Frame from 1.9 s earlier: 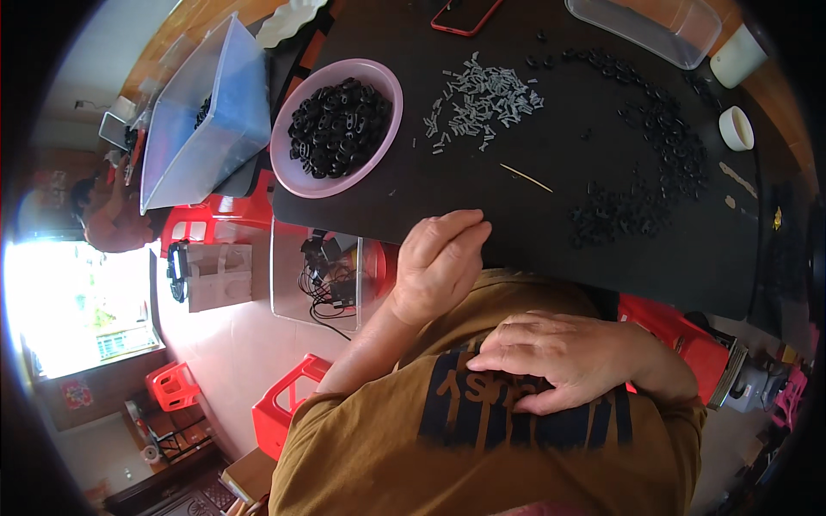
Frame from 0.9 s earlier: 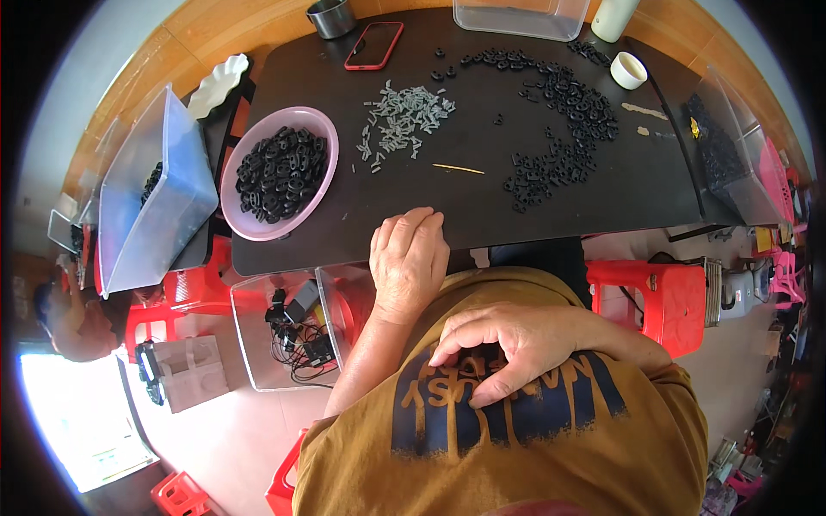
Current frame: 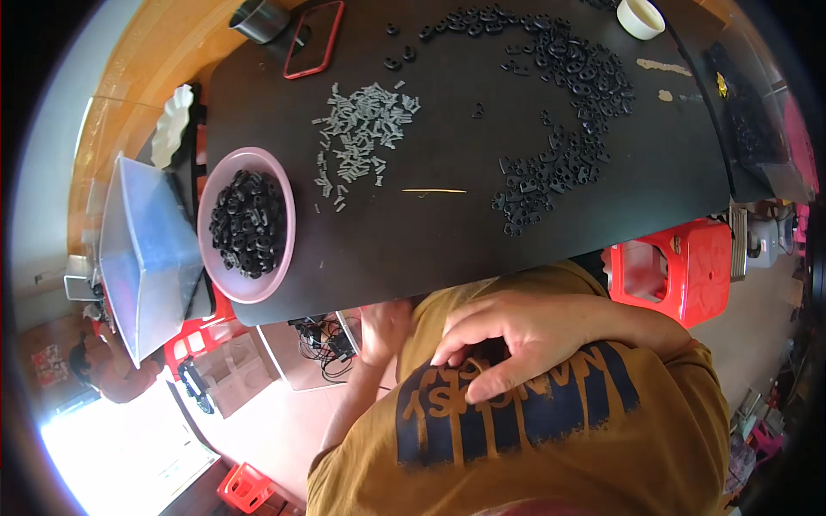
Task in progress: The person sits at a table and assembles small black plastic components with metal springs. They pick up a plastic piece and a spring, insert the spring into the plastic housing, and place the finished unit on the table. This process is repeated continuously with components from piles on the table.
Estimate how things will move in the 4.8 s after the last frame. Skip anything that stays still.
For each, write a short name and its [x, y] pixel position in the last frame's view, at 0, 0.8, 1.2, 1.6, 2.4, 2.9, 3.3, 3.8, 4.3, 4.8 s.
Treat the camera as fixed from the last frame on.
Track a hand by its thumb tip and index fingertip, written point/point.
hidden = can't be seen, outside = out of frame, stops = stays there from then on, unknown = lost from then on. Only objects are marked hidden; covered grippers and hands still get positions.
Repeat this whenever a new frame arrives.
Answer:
black oval plastic housing: [392, 63] [392, 63] [392, 63] [392, 63] [392, 63] [392, 63] [390, 59] [450, 114] [439, 148] [451, 155]
left hand: [398, 308]/[402, 299] [390, 183]/[390, 177] [391, 178]/[390, 173] [392, 185]/[392, 180] [396, 289]/[396, 281] [407, 115]/[400, 96] [388, 58]/[379, 50] [441, 109]/[434, 99] [425, 148]/[425, 126] [445, 162]/[444, 137]
right hand: [482, 387]/[451, 355] [674, 171]/[674, 163] [674, 168]/[674, 160] [675, 169]/[675, 162] [649, 127]/[647, 113] [582, 38]/[570, 29] [569, 53]/[560, 45] [549, 77]/[537, 63] [503, 115]/[483, 102] [491, 101]/[489, 91]

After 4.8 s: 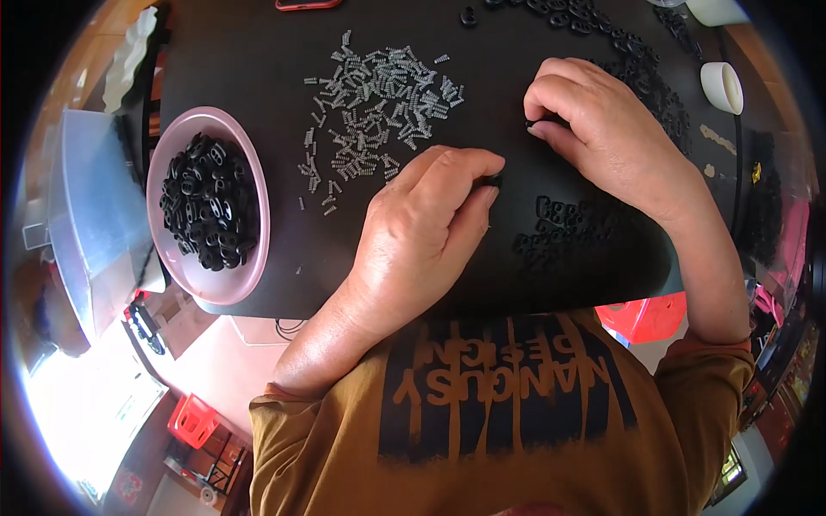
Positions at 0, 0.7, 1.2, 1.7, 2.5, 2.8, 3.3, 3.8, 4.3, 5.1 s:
black oval plastic housing: [488, 182] hidden hidden [493, 143] stops
black plastic plunger insert: [532, 125] [527, 168] [466, 168] [447, 178] [445, 179] [406, 157] [403, 158] [419, 172] [423, 177] [360, 153]
small metal spring: hidden hidden hidden [442, 60] [443, 62] [472, 67] [431, 168] [419, 180] [432, 183] [378, 155]
left hand: [481, 193]/[491, 163] [517, 188]/[525, 149] [455, 187]/[461, 159] [429, 192]/[443, 162] [423, 192]/[436, 161] [399, 174]/[397, 130] [380, 169]/[395, 136] [408, 183]/[421, 145] [408, 187]/[421, 150] [349, 166]/[364, 126]
right hand: [551, 123]/[558, 115] [551, 181]/[540, 156] [486, 164]/[479, 136] [477, 64]/[471, 58] [466, 60]/[467, 48] [483, 70]/[486, 63] [458, 173]/[452, 120] [451, 185]/[446, 135] [462, 188]/[454, 140] [578, 156]/[578, 131]

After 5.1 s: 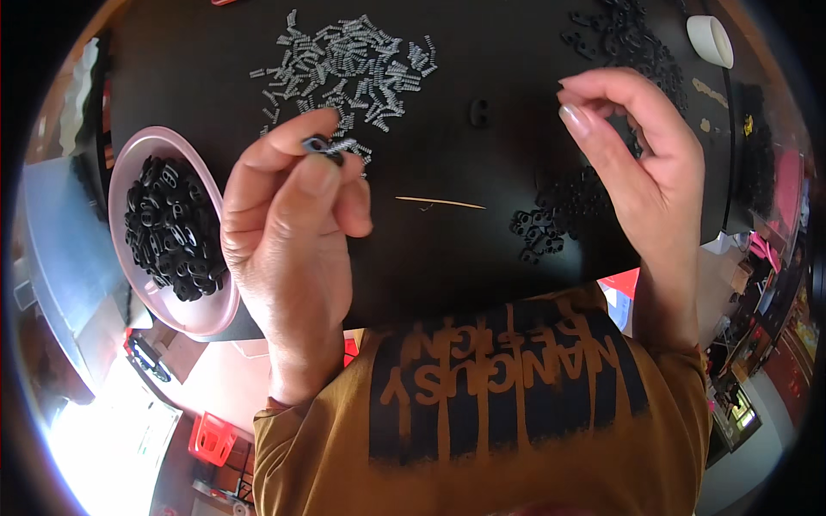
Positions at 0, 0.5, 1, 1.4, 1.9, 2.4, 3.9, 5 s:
black oval plastic housing: [479, 114] [479, 114] [458, 109] [462, 153] [420, 170] [414, 193] [424, 186] [428, 154]
black plastic plunger insert: [320, 147] [308, 142] [319, 145] [336, 162] [381, 187] [376, 187] [399, 172] [427, 179]
small metal spring: [342, 146] [329, 138] [341, 141] [363, 161] [409, 193] [404, 195] hidden [433, 154]
left hand: [308, 165]/[319, 114] [296, 159]/[306, 111] [306, 159]/[317, 115] [325, 175]/[338, 125] [371, 206]/[383, 157] [357, 199]/[378, 150] [396, 194]/[399, 151] [417, 221]/[406, 124]
right hand: [579, 119]/[577, 91] [503, 115]/[477, 91] [482, 116]/[474, 91] [481, 139]/[445, 109] [456, 152]/[405, 127] [454, 213]/[417, 162] [466, 200]/[423, 167] [461, 199]/[418, 113]

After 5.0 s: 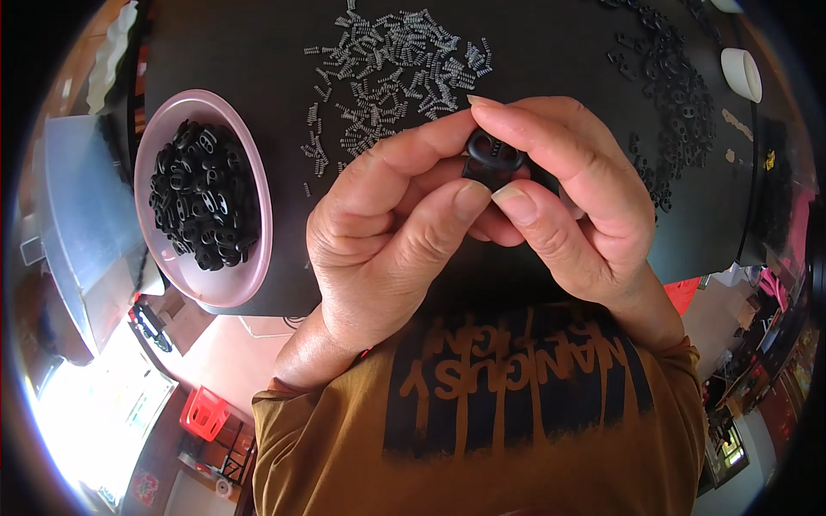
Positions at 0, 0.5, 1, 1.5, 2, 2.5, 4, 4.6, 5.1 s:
black oval plastic housing: [494, 148] [507, 176] [507, 196] [515, 188] hidden hidden hidden hidden hidden
black plastic plunger insert: [487, 173] [503, 199] hidden hidden hidden hidden hidden hidden hidden
small metal spring: [496, 150] [507, 172] hidden hidden hidden hidden hidden hidden hidden
black plastic plunger insert: hidden hidden hidden hidden hidden hidden hidden [593, 62] [412, 103]
left hand: [475, 211]/[470, 118] [489, 258]/[475, 152] [500, 241]/[492, 157] [485, 228]/[495, 160] [170, 255]/[142, 243] outside/[461, 10] [612, 56]/[607, 47] [579, 68]/[586, 47] [413, 124]/[404, 89]
right hand: [516, 196]/[486, 110] [533, 231]/[494, 129] [544, 233]/[498, 155] [515, 221]/[502, 144] [463, 261]/[446, 229] [462, 352]/[518, 301] [461, 369]/[493, 323] [469, 341]/[514, 301] [589, 57]/[592, 37]

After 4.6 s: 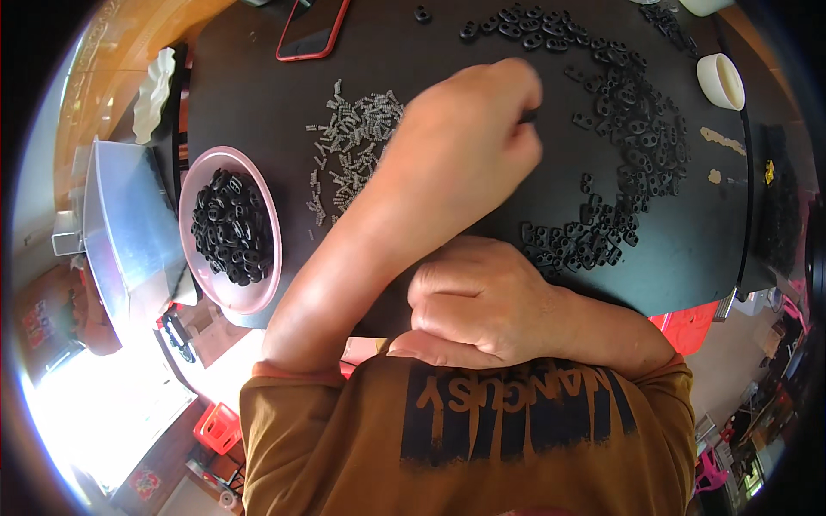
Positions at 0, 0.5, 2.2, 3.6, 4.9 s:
black oval plastic housing: [446, 52] [446, 52] [446, 52] [446, 52] [498, 86]
black plastic plunger insert: [528, 116] [371, 176] [367, 192] [366, 196] hidden
left hand: [515, 125]/[521, 103] [374, 191]/[363, 167] [355, 198]/[363, 171] [366, 213]/[360, 183] unknown
right hand: [405, 352]/[451, 327] [514, 115]/[514, 96] [398, 187]/[387, 142] [403, 198]/[383, 162] [502, 90]/[507, 83]

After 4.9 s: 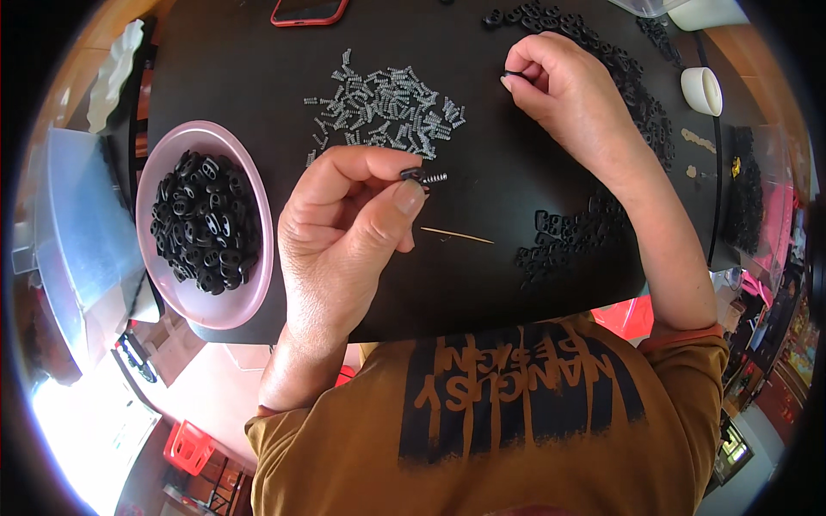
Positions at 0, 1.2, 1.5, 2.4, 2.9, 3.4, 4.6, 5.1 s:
black oval plastic housing: [515, 76] [447, 172] [440, 177] [430, 164] [429, 164] [438, 179] [326, 214] hidden
black plastic plunger insert: hidden [403, 185] [405, 184] [420, 182] [429, 186] [441, 198] hidden hidden
small metal spring: hidden [427, 185] [426, 186] [431, 171] [434, 162] [439, 175] hidden hidden
right hand: [519, 80]/[524, 74] [477, 171]/[448, 138] [468, 185]/[450, 147] [461, 183]/[433, 136] [450, 209]/[423, 127] [457, 221]/[425, 141] [435, 233]/[413, 186] [417, 290]/[402, 267]

